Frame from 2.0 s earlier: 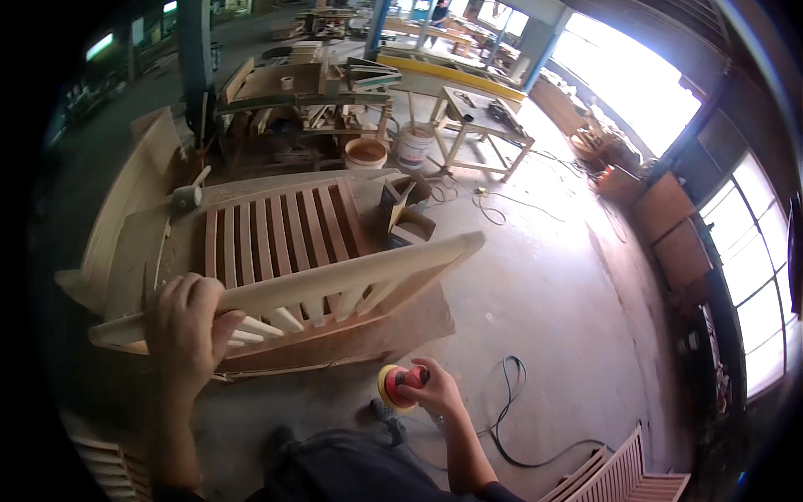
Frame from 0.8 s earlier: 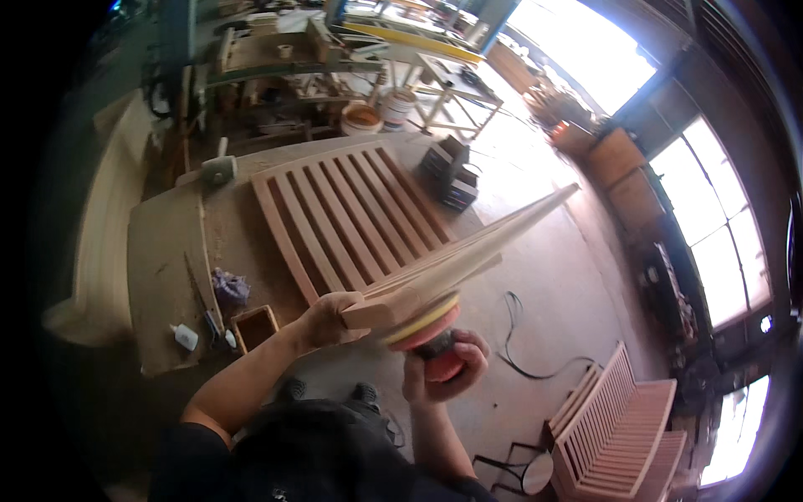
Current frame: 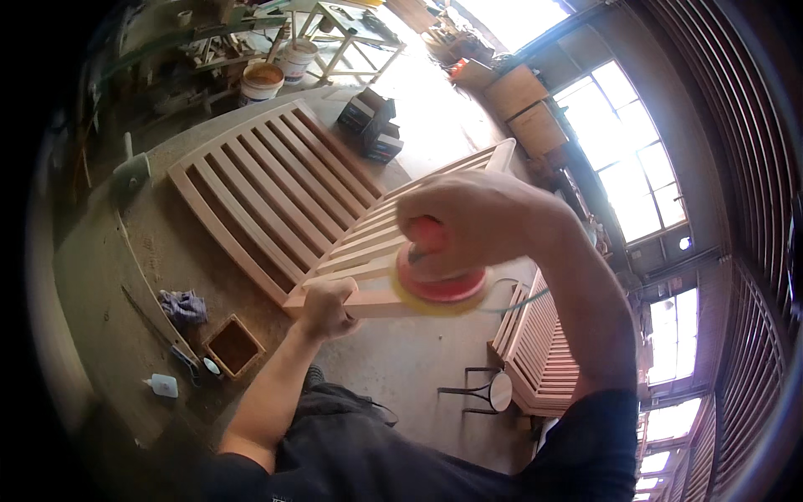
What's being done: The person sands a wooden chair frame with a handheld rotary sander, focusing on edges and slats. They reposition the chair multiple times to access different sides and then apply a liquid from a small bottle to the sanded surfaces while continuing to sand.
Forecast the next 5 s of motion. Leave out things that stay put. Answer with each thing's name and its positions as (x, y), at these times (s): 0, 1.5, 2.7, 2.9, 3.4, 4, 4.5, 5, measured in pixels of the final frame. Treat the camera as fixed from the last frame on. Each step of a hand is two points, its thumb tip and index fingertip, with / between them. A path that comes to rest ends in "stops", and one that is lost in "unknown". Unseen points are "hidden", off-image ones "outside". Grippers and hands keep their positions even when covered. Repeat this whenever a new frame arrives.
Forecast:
slatted wooden chair frame: (345, 232) (356, 223) (364, 202) (374, 217) (358, 206) (311, 210) (363, 188) (382, 217)
red and yellow rotary sander: (439, 270) (462, 292) (463, 263) (454, 279) (463, 254) (412, 231) (460, 264) (421, 288)
left hand: (362, 304)/(353, 300) (355, 291)/(348, 288) (382, 282)/(386, 268) (383, 283)/(383, 272) (375, 276)/(364, 278) (374, 271)/(374, 264) (393, 294)/(387, 251) (385, 292)/(390, 267)
right hand: (427, 271)/(422, 234) (441, 316)/(484, 287) (454, 284)/(483, 251) (424, 297)/(471, 278) (457, 268)/(479, 236) (389, 259)/(392, 226) (446, 292)/(478, 263) (394, 309)/(439, 289)

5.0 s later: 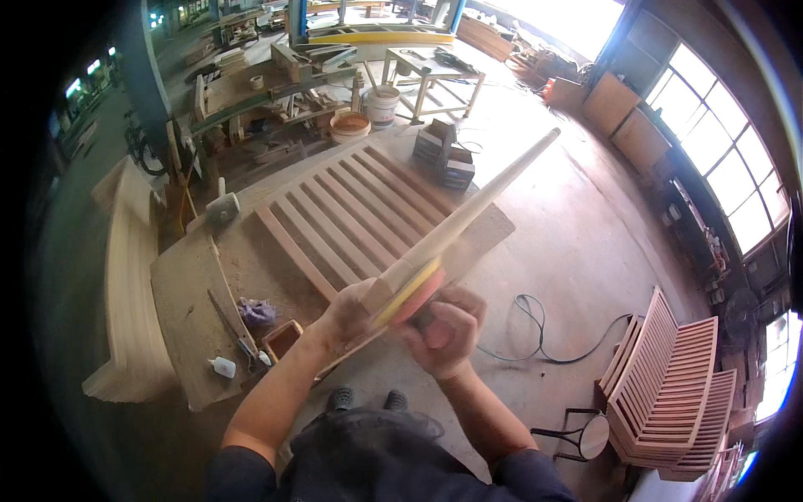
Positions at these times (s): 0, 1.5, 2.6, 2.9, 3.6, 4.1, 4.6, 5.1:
slatted wooden chair frame: (401, 238) (396, 220) (433, 230) (429, 233) (425, 228) (401, 237) (367, 223) (469, 154)
red and yellow rotary sander: (419, 305) (424, 278) (425, 356) (424, 349) (461, 388) (477, 371) (478, 269) (445, 291)
left hand: (408, 314)/(412, 288) (399, 311)/(421, 283) (323, 239)/(329, 244) (369, 263)/(373, 251) (385, 277)/(373, 253) (370, 313)/(360, 303) (328, 293)/(317, 286) (452, 158)/(456, 130)
right hand: (393, 326)/(434, 306) (405, 312)/(437, 287) (419, 367)/(438, 340) (418, 362)/(437, 335) (455, 397)/(475, 373) (472, 380)/(501, 345) (478, 266)/(507, 241) (447, 289)/(442, 277)

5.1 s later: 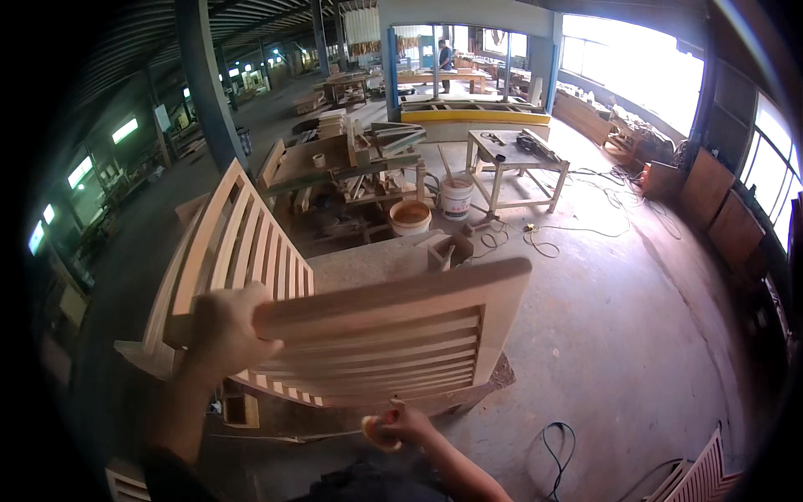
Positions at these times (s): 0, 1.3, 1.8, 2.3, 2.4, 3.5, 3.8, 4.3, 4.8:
slatted wooden chair frame: (333, 320) (311, 335) (329, 333) (327, 331) (323, 332) (310, 334) (273, 292) (295, 311) (297, 311)
red and yellow rotary sander: (383, 429) (280, 304) (355, 310) (429, 307) (411, 312) (273, 315) (211, 315) (216, 316) (224, 311)
left hand: (273, 331)/(264, 306) (262, 340)/(251, 316) (257, 338)/(246, 313) (250, 341)/(241, 325) (250, 342)/(243, 327) (261, 342)/(247, 316) stops
right hand: (379, 429)/(394, 413) (278, 311)/(282, 266) (349, 329)/(351, 272) (426, 328)/(428, 276) (405, 334)/(404, 277) (283, 331)/(271, 289) (215, 325)/(209, 295) (224, 330)/(211, 299) (227, 323)/(221, 288)

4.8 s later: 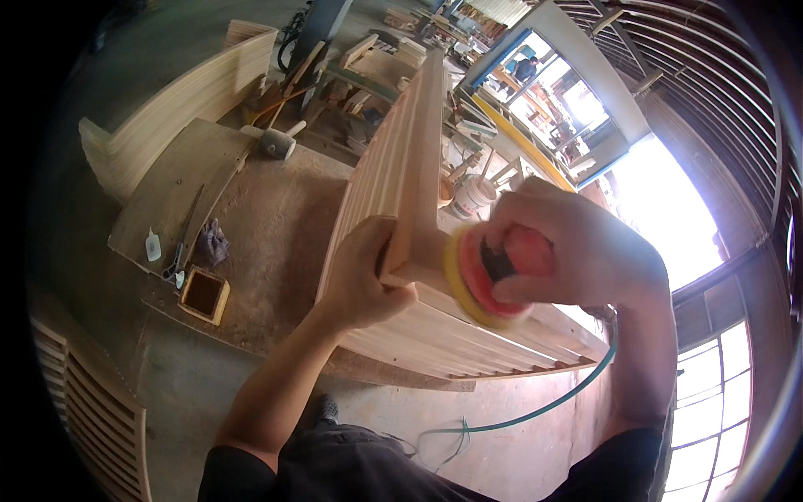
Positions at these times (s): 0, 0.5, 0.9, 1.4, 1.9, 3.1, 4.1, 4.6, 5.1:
slatted wooden chair frame: (414, 251) (412, 255) (408, 255) (411, 254) (399, 253) (440, 304) (442, 301) (440, 301) (415, 268)
red and yellow rotary sander: (494, 269) (483, 251) (484, 264) (493, 269) (482, 267) (404, 218) (407, 211) (387, 211) (498, 273)
left hand: (398, 275)/(404, 236) (399, 275)/(403, 237) (398, 273)/(402, 237) (396, 271)/(400, 232) (392, 270)/(396, 236) (379, 276)/(392, 247) (385, 279)/(397, 263) (392, 268)/(405, 242) (399, 265)/(403, 236)
right hand: (505, 291)/(499, 238) (500, 274)/(494, 223) (501, 286)/(496, 236) (502, 291)/(497, 239) (496, 283)/(490, 232) (402, 244)/(399, 173) (399, 241)/(399, 167) (380, 237)/(383, 164) (505, 302)/(509, 248)

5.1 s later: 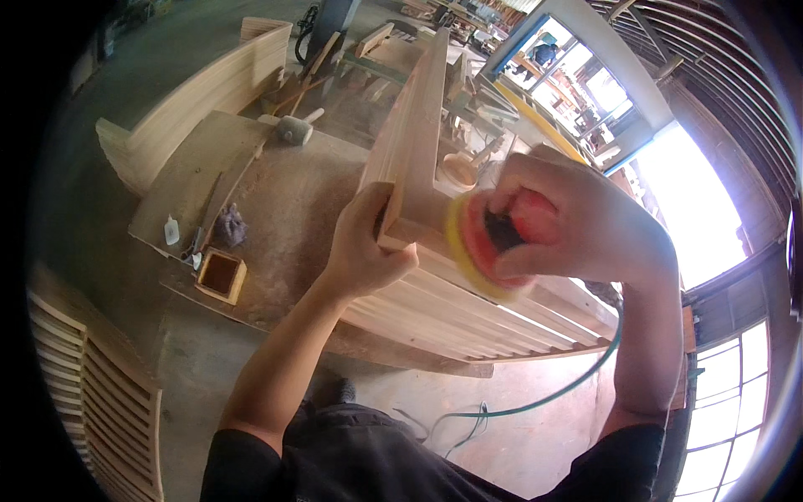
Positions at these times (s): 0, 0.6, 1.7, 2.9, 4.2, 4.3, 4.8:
slatted wooden chair frame: (420, 238) (423, 226) (425, 240) (424, 238) (448, 262) (448, 257) (478, 281)
red and yellow rotary sander: (499, 237) (488, 216) (493, 217) (512, 257) (507, 353) (489, 343) (358, 252)
left hand: (405, 236)/(407, 205) (409, 245)/(410, 201) (398, 242)/(406, 208) (405, 241)/(403, 210) (489, 158)/(438, 162) (491, 167)/(436, 164) (487, 167)/(448, 169)
right hand: (507, 269)/(511, 211) (507, 244)/(503, 188) (494, 246)/(502, 190) (514, 285)/(518, 223) (487, 361)/(534, 366) (467, 355)/(514, 361) (321, 266)/(350, 274)

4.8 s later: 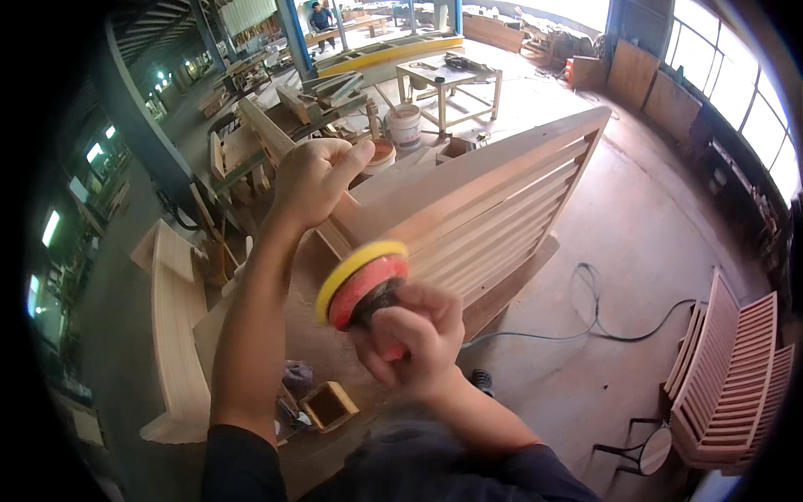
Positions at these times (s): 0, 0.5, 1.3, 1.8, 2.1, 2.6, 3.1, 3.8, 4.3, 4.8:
slatted wooden chair frame: (458, 213) (459, 221) (454, 217) (472, 210) (484, 194) (486, 191) (462, 218) (459, 214) (492, 211) (507, 189)
red and yellow rotary sander: (368, 296) (364, 284) (363, 289) (405, 249) (438, 226) (430, 226) (376, 285) (404, 331) (534, 355) (549, 302)
left hand: (370, 148)/(353, 178) (358, 142)/(334, 184) (348, 140)/(331, 178) (345, 136)/(326, 177) (344, 136)/(328, 176) (346, 139)/(329, 177) (344, 138)/(326, 176) (336, 137)/(317, 175) (425, 174)/(389, 174) (433, 193)/(442, 154)
right hand: (361, 329)/(378, 315) (361, 328)/(382, 306) (356, 328)/(377, 308) (392, 287)/(409, 270) (409, 262)/(450, 243) (408, 263)/(443, 244) (363, 325)/(382, 312) (400, 353)/(411, 331) (533, 360)/(541, 340) (551, 307)/(555, 287)

